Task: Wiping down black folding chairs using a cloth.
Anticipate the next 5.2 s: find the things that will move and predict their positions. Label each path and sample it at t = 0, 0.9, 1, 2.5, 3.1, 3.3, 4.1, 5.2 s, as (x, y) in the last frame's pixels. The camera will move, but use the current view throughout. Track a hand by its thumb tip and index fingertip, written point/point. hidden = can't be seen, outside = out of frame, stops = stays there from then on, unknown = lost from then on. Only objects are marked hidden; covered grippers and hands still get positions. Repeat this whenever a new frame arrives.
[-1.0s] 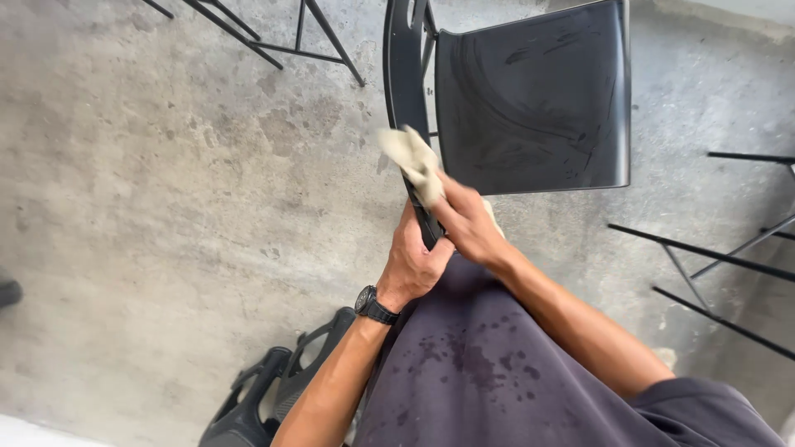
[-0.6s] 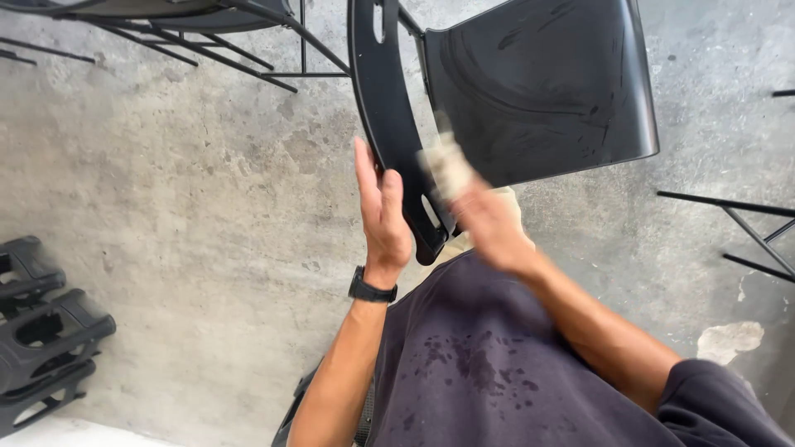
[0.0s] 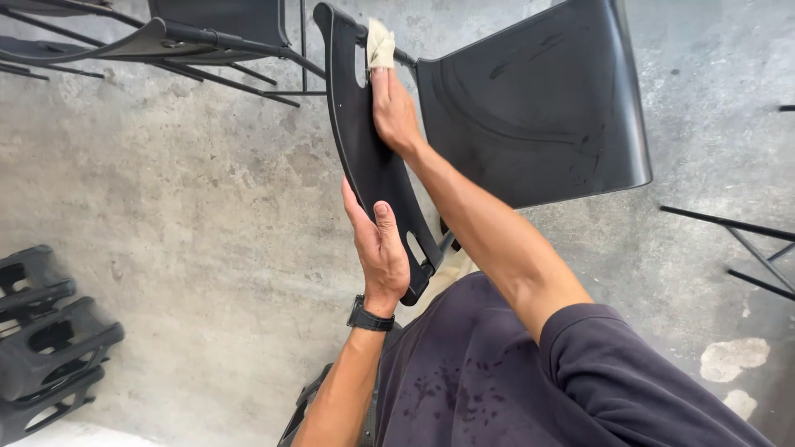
beige cleaning cloth: (380, 46) (434, 214) (426, 229) (412, 198) (375, 116) (378, 25) (448, 172) (586, 77)
black plastic chair: (484, 130) (471, 158) (471, 160) (472, 159) (480, 139) (479, 120) (483, 100) (484, 110)
left hand: (379, 205)/(344, 178) (376, 200)/(375, 171) (374, 199)/(374, 170) (366, 201)/(365, 168) (369, 202)/(372, 165) (372, 196)/(369, 167) (358, 106)/(344, 92) (366, 85)/(331, 52)
right hand: (380, 72)/(376, 66) (432, 250)/(441, 262) (425, 260)/(439, 274) (408, 232)/(412, 242) (359, 153)/(369, 164) (356, 50)/(366, 52) (462, 183)/(444, 178) (589, 113)/(580, 88)

